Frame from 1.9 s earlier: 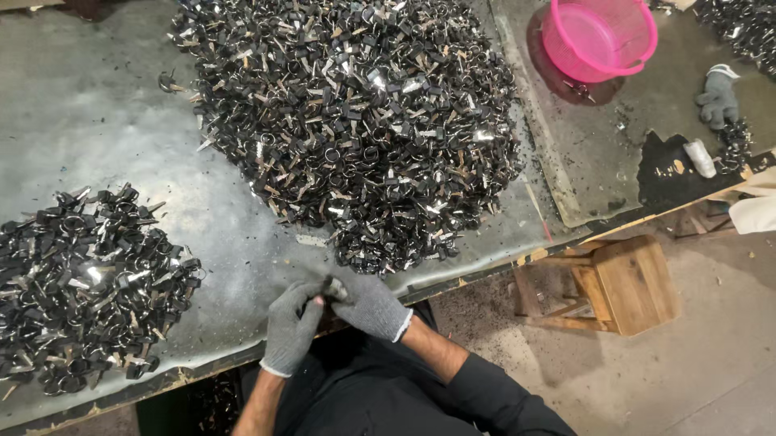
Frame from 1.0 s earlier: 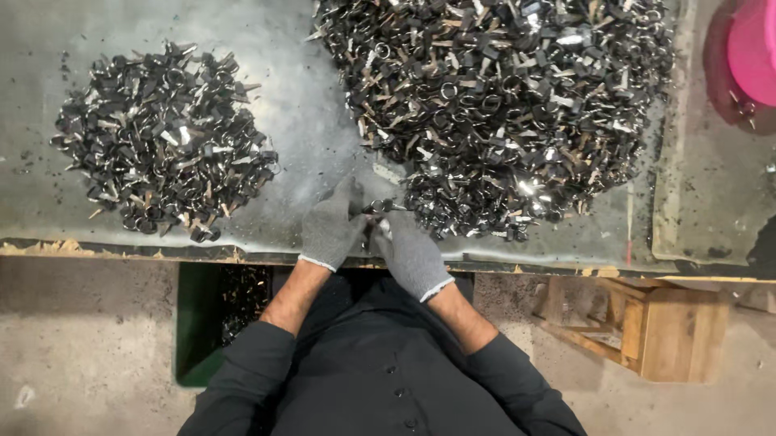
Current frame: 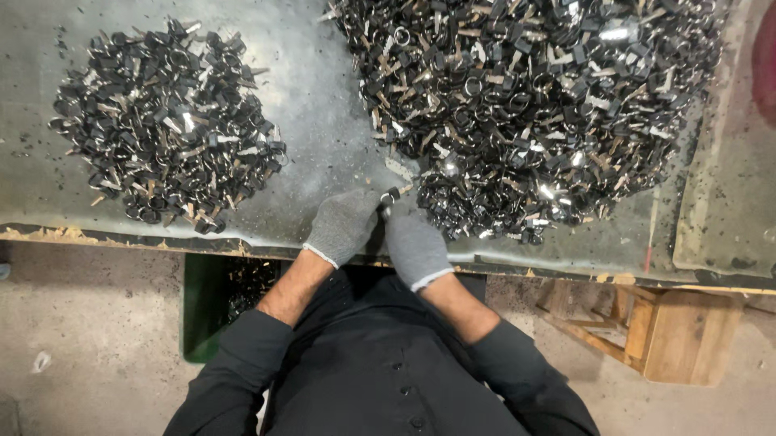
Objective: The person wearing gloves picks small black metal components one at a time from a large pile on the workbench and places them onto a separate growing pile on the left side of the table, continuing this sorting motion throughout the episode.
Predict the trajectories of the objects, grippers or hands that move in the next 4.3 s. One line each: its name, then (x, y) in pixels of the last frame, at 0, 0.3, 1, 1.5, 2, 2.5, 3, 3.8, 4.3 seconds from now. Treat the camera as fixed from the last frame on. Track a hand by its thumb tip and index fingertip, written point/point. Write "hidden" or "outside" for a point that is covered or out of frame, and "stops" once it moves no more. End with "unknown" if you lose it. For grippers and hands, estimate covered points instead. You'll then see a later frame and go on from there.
small metal trimming blade: (387, 212) (389, 215) (395, 223) (393, 225) (391, 228) (391, 218) (405, 223) hidden hidden
left hand: (374, 210)/(377, 200) (381, 223)/(390, 212) (373, 226)/(384, 201) (365, 222)/(382, 202) (369, 227)/(365, 219) (370, 227)/(364, 218) (385, 211)/(385, 196) (377, 200)/(379, 194) (378, 211)/(383, 198)
right hand: (389, 222)/(403, 213) (399, 239)/(402, 221) (395, 236)/(408, 217) (390, 235)/(403, 198) (391, 240)/(399, 202) (384, 231)/(389, 210) (402, 247)/(408, 243) (397, 211)/(409, 206) (399, 215)/(409, 202)

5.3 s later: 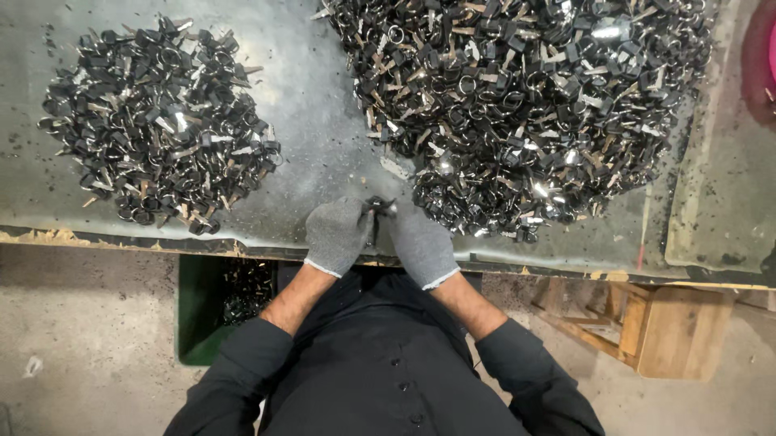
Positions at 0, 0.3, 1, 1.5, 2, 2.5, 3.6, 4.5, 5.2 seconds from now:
small metal trimming blade: (392, 210) (388, 217) (378, 221) (375, 220) (375, 229) hidden hidden hidden (392, 193)
black-headed keys on ring: (377, 205) (381, 208) (375, 199) (376, 192) (255, 190) stops
black-headed keys on ring: hidden hidden hidden hidden (377, 149) (491, 219) (388, 187) (382, 166) (383, 176)
left hand: (371, 212)/(364, 210) (372, 214)/(364, 210) (354, 211)/(345, 208) (359, 215)/(359, 200) (376, 163)/(374, 151) (490, 219)/(488, 203) (374, 201)/(383, 185) (371, 192)/(374, 185) (372, 197)/(368, 188)
right hand: (392, 218)/(405, 213) (387, 227)/(400, 212) (374, 233)/(385, 206) (384, 224)/(394, 203) (374, 246)/(387, 200) (474, 277)/(461, 256) (389, 226)/(413, 176) (391, 206)/(396, 191) (392, 206)/(404, 186)

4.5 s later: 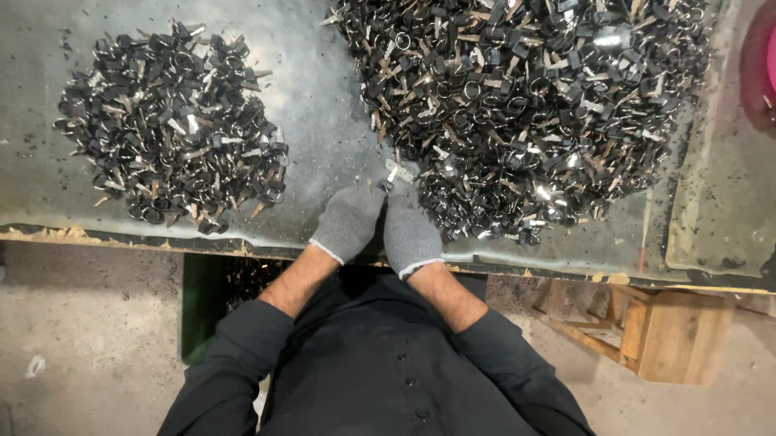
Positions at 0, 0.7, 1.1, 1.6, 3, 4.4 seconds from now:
small metal trimming blade: hidden (396, 205) (394, 212) (391, 220) (404, 227) (403, 213)
black-headed keys on ring: (388, 183) (389, 191) (386, 190) (384, 201) (390, 204) (392, 200)
left hand: (379, 204)/(381, 199) (380, 209)/(377, 201) (371, 207)/(383, 193) (373, 221)/(372, 209) (382, 223)/(382, 206) (383, 216)/(380, 205)
right hand: (395, 216)/(400, 203) (397, 217)/(406, 199) (395, 225)/(403, 184) (392, 229)/(401, 221) (403, 235)/(405, 207) (401, 224)/(406, 213)

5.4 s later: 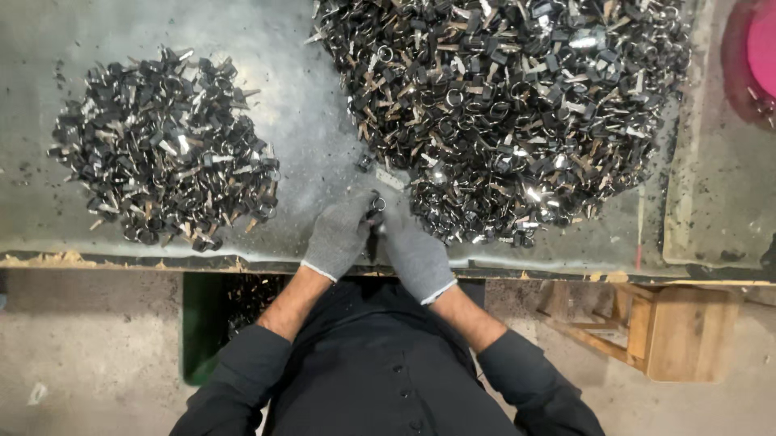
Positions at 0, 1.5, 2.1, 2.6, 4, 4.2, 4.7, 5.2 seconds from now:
small metal trimming blade: (382, 229) (384, 221) (389, 232) (391, 215) (382, 224) (373, 244) (386, 216) (383, 217)
black-headed keys on ring: (376, 206) (278, 172) stops
black-headed keys on ring: (365, 162) (364, 167) (376, 199) (377, 201) (369, 209) (366, 212) (373, 199) (373, 195)
left hand: (365, 220)/(374, 205) (368, 177)/(357, 161) (375, 204)/(372, 195) (369, 215)/(371, 203) (370, 230)/(361, 224) (357, 215)/(364, 195) (366, 215)/(364, 202) (364, 213)/(366, 207)
right hand: (396, 234)/(399, 212) (383, 234)/(401, 212) (390, 241)/(396, 217) (387, 228)/(403, 206) (379, 239)/(389, 231) (373, 254)/(382, 229) (385, 224)/(397, 223) (386, 226)/(390, 201)

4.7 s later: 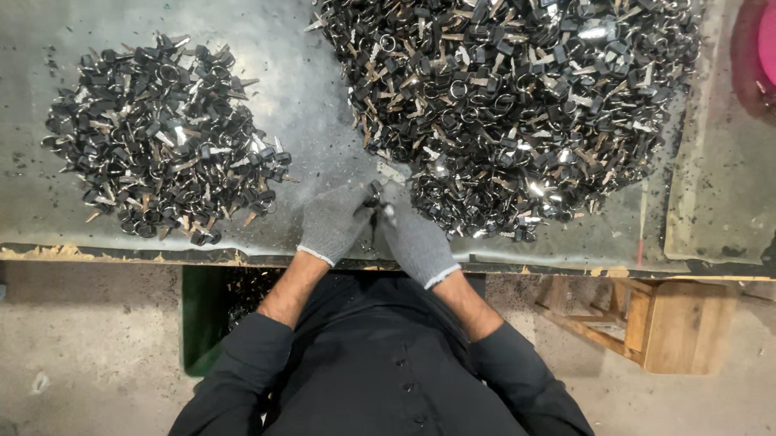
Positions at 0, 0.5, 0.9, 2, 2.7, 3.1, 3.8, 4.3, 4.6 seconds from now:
small metal trimming blade: (388, 212) (386, 212) (384, 212) (384, 200) (375, 216) (379, 209) (394, 240) (392, 217) (387, 211)
black-headed keys on ring: (375, 194) (376, 189) (381, 193) (372, 190) (383, 199) (381, 195) (276, 184) stops
left hand: (369, 211)/(366, 197) (366, 208)/(368, 202) (366, 212)/(368, 202) (356, 211)/(363, 189) (355, 218)/(369, 201) (357, 220)/(364, 204) (389, 199)/(389, 191) (374, 216)/(375, 203) (367, 214)/(375, 198)
right hand: (387, 220)/(399, 219) (389, 222)/(393, 197) (394, 225)/(396, 206) (376, 214)/(388, 198) (382, 227)/(391, 215) (382, 221)/(395, 205) (397, 256)/(402, 207) (390, 228)/(403, 218) (391, 223)/(395, 202)

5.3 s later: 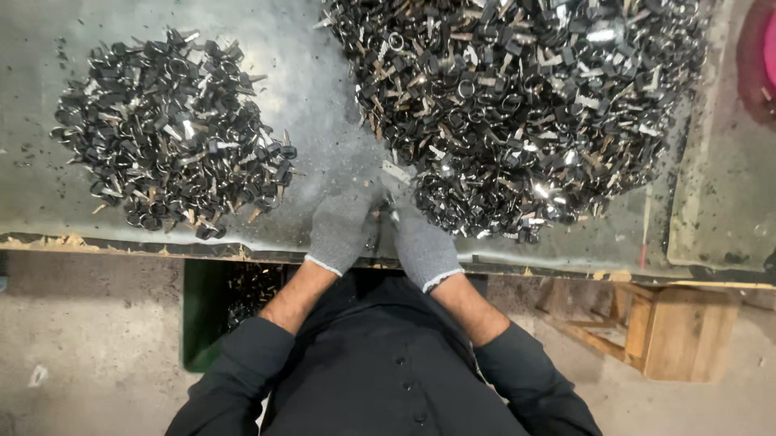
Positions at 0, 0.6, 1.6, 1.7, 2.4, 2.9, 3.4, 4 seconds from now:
small metal trimming blade: (394, 216) (385, 236) (390, 213) (390, 210) (395, 212) (382, 212) (396, 221) (395, 210)
black-headed keys on ring: (382, 201) (384, 209) (388, 185) (389, 192) (392, 195) (386, 190) (387, 209) (378, 194)
left hand: (371, 217)/(376, 197) (373, 216)/(373, 203) (378, 210)/(381, 204) (379, 212)/(384, 203) (373, 212)/(383, 199) (370, 210)/(382, 200) (374, 218)/(368, 212) (368, 216)/(373, 204)
right hand: (393, 221)/(401, 216) (389, 247)/(396, 222) (399, 227)/(403, 212) (403, 230)/(407, 207) (400, 219)/(404, 189) (387, 222)/(392, 215) (392, 231)/(398, 215) (383, 222)/(395, 216)

